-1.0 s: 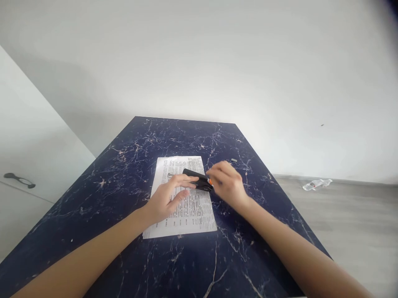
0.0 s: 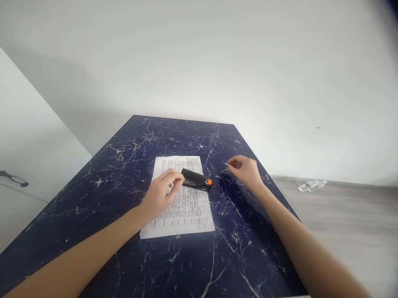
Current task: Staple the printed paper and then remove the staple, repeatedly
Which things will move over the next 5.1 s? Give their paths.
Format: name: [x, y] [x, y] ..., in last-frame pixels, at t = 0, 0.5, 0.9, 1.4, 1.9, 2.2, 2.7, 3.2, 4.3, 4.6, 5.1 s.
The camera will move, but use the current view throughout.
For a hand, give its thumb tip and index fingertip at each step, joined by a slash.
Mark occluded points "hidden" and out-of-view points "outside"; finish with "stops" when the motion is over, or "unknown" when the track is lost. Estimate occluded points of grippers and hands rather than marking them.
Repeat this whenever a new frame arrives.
black stapler with orange button: [197, 180] [197, 180] [194, 179] [193, 180] [198, 179] [198, 183] [193, 192] [193, 190] [178, 189] stops
left hand: [181, 182]/[185, 183] [185, 194]/[194, 188] [175, 175]/[176, 172] [177, 178]/[179, 176] [170, 184]/[179, 181] [171, 190]/[178, 188] [184, 200]/[185, 190] [171, 173]/[169, 171] [72, 146]/[75, 157] [41, 152]/[54, 166] [98, 152]/[95, 164]
right hand: [229, 167]/[227, 166] [188, 192]/[189, 190] [198, 182]/[195, 174] [196, 184]/[193, 175] [199, 182]/[197, 175] [201, 186]/[197, 178] [195, 195]/[192, 185] [197, 196]/[196, 187] [157, 163]/[168, 150] [116, 166]/[120, 152] [169, 174]/[159, 166]

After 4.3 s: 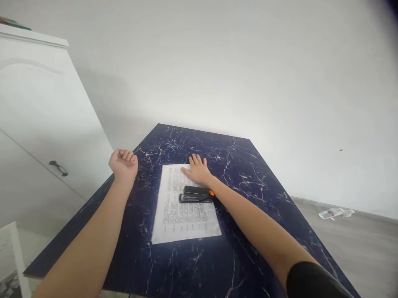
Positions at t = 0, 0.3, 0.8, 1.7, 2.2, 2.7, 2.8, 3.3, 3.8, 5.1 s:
black stapler with orange button: [197, 195] [197, 195] [197, 195] [210, 190] [204, 182] [205, 182] [205, 182] [205, 183] [205, 182] [204, 178]
left hand: [122, 146]/[122, 155] [105, 148]/[109, 161] [144, 153]/[138, 163] [190, 177]/[194, 165] [191, 172]/[194, 168] [196, 187]/[198, 176] [196, 187]/[198, 177] [196, 188]/[198, 178] [196, 188]/[198, 178] [188, 163]/[193, 167]
right hand: [182, 167]/[190, 157] [148, 166]/[151, 155] [194, 179]/[184, 171] [216, 198]/[218, 193] [224, 182]/[224, 184] [226, 183]/[223, 187] [225, 183]/[223, 187] [225, 183]/[222, 187] [226, 183]/[223, 187] [213, 192]/[205, 190]

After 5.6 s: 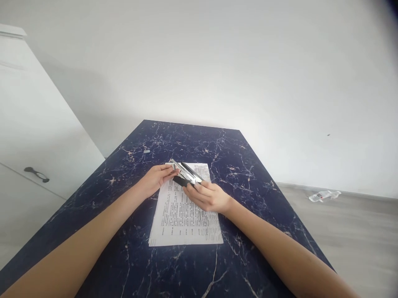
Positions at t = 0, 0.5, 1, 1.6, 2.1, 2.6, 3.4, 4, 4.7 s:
black stapler with orange button: [188, 175] [193, 179] [192, 178] [192, 178] [192, 178] [189, 179] [189, 183] [190, 183] [193, 182]
small strip of staples: [147, 151] [147, 151] [147, 151] [147, 151] [149, 156] [162, 163] hidden hidden hidden
small strip of staples: hidden [175, 163] [202, 162] [227, 161] [233, 163] stops
left hand: [176, 168]/[177, 169] [172, 167]/[177, 162] [184, 190]/[185, 187] [147, 156]/[145, 157] [148, 161]/[151, 158] [163, 163]/[164, 165] [176, 178]/[179, 180] [175, 182]/[178, 183] [167, 183]/[170, 184]
right hand: [195, 193]/[182, 195] [195, 182]/[196, 175] [195, 190]/[185, 187] [229, 160]/[229, 161] [235, 160]/[235, 161] [190, 184]/[190, 170] [192, 186]/[188, 176] stops

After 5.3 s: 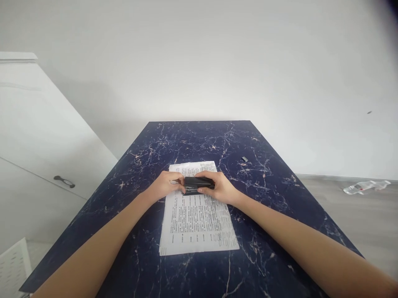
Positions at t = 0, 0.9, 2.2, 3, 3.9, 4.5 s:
black stapler with orange button: [198, 185] [211, 171] [242, 193] [230, 201] [221, 205] [219, 207]
printed paper sheets: [196, 206] [196, 206] [184, 180] stops
left hand: [187, 188]/[183, 188] [179, 179]/[168, 174] [178, 171]/[179, 161] stops
right hand: [199, 190]/[195, 180] [211, 176]/[210, 167] [240, 202]/[231, 197] [223, 210]/[208, 201] [219, 208]/[210, 205] [216, 212]/[215, 210]

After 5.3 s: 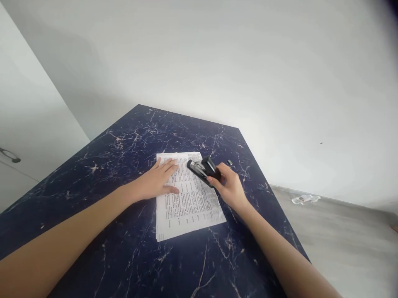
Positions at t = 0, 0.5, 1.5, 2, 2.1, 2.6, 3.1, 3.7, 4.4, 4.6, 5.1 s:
black stapler with orange button: [205, 171] [189, 182] [189, 182] [187, 182] [187, 182] [191, 182] [197, 177] stops
printed paper sheets: [185, 194] [183, 202] stops
left hand: [177, 189]/[181, 165] [177, 191]/[180, 160] [170, 159]/[180, 164] [169, 159]/[179, 165] [169, 158]/[179, 165] [177, 165]/[182, 164] [173, 165]/[173, 162] [172, 165]/[174, 158] [177, 176]/[177, 175] stops
right hand: [210, 176]/[213, 178] [191, 187]/[191, 178] [209, 182]/[205, 188] [207, 184]/[206, 191] [200, 188]/[199, 180] [201, 193]/[190, 190] [210, 184]/[199, 176] [200, 185]/[200, 177] stops

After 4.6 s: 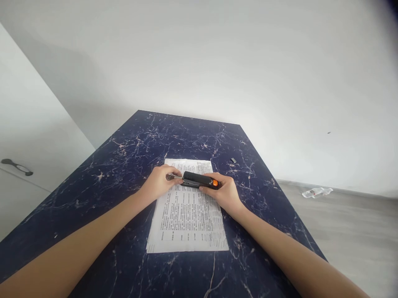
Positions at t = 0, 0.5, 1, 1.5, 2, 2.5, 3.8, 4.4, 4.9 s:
black stapler with orange button: [201, 180] [201, 180] [204, 182] [201, 186] [196, 191] [200, 196] [151, 187] [151, 187] [190, 195]
left hand: [182, 180]/[181, 177] [179, 180]/[181, 177] [175, 189]/[182, 187] [182, 192]/[181, 191] [186, 195]/[186, 187] [170, 172]/[169, 165] [96, 134]/[99, 141] [136, 146]/[139, 152] [168, 176]/[171, 176]
right hand: [202, 188]/[202, 179] [203, 188]/[202, 179] [209, 187]/[206, 179] [207, 193]/[204, 183] [202, 200]/[198, 187] [208, 203]/[206, 193] [129, 163]/[137, 143] [169, 171]/[159, 167] [196, 209]/[187, 187]

